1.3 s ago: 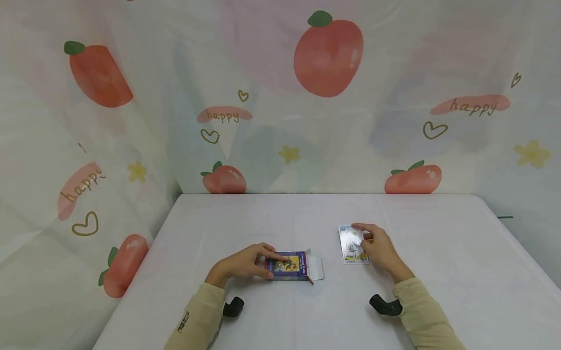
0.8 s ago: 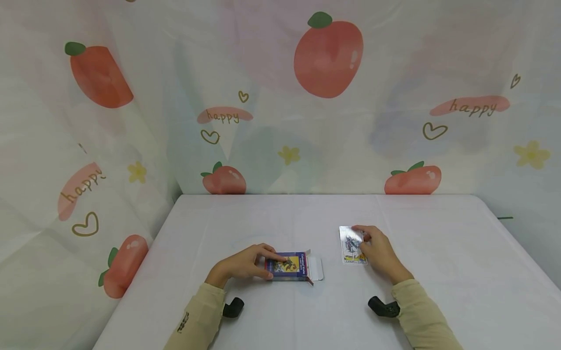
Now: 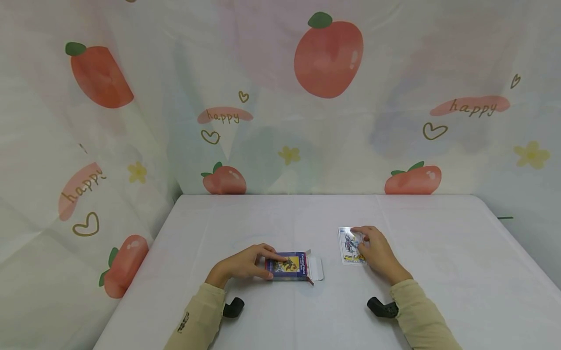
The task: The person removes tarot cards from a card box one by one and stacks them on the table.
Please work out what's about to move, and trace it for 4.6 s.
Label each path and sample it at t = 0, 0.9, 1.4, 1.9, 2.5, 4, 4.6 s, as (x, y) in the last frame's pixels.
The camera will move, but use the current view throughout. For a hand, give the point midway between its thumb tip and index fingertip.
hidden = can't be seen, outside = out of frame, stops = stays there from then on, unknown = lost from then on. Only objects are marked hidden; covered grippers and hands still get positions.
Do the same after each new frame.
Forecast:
right hand: (366, 236) (365, 236) (364, 237) (365, 237) (362, 236) (336, 239) (324, 245)

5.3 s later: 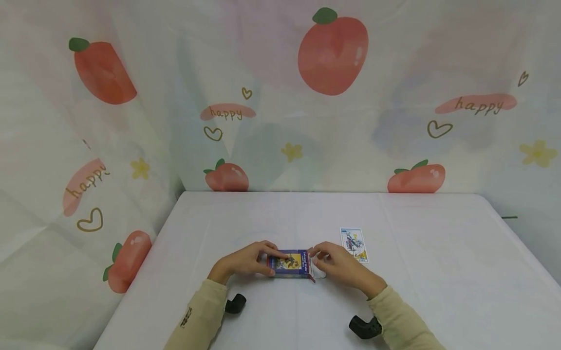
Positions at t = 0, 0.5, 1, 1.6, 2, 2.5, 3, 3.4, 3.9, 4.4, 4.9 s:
right hand: (322, 257) (320, 262) (321, 267) (321, 270) (320, 268) (323, 266) (327, 264) (330, 263) (330, 264) (333, 261) (334, 262)

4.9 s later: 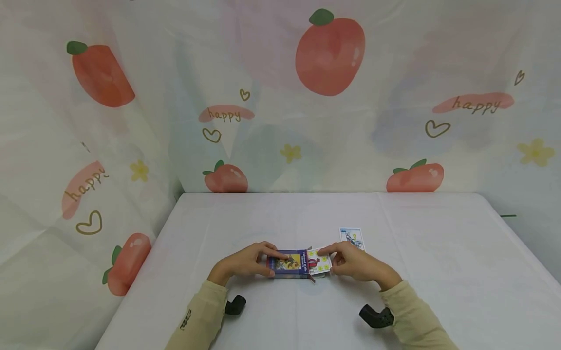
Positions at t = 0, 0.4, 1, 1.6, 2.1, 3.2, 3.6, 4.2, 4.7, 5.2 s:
tarot card with red-robed figure and yellow coins: (314, 262) (318, 260) (332, 247) (343, 237) (348, 233) (356, 232) (357, 237) (355, 239) stops
right hand: (333, 262) (336, 257) (351, 235) (358, 224) (361, 220) (371, 220) (371, 226) (368, 230) (367, 234) (366, 236)

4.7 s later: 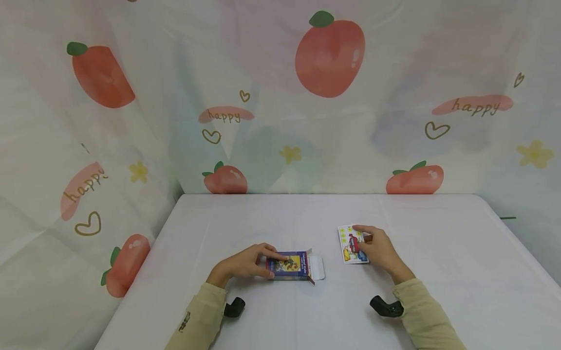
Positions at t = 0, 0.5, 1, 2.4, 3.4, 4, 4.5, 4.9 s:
right hand: (366, 235) (365, 237) (366, 238) (365, 238) (358, 229) (346, 233) (338, 238) (330, 244)

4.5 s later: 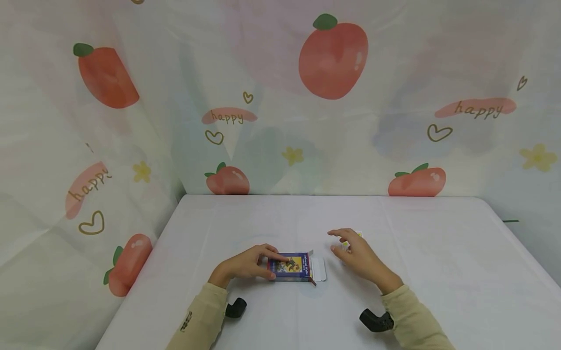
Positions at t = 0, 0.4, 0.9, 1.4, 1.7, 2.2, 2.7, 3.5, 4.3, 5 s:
right hand: (340, 240) (332, 245) (323, 257) (321, 264) (320, 265) (320, 266) (322, 270) (324, 271) (328, 271) (331, 264)

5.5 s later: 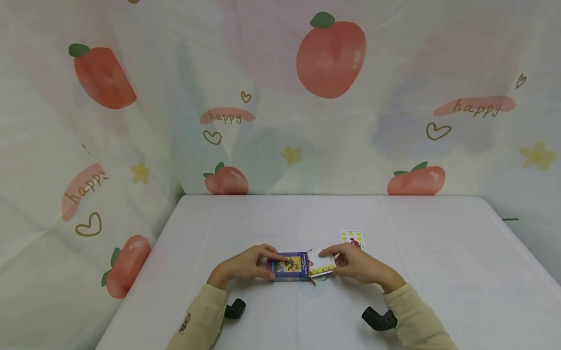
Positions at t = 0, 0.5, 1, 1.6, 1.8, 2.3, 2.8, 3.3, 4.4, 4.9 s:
white tarot card with blue and red figure: (316, 263) (326, 259) (335, 246) (342, 237) (343, 235) (347, 229) (352, 224) (357, 227) (357, 235) (355, 241)
right hand: (335, 263) (342, 257) (351, 236) (357, 228) (358, 227) (362, 219) (367, 216) (369, 217) (369, 227) (366, 234)

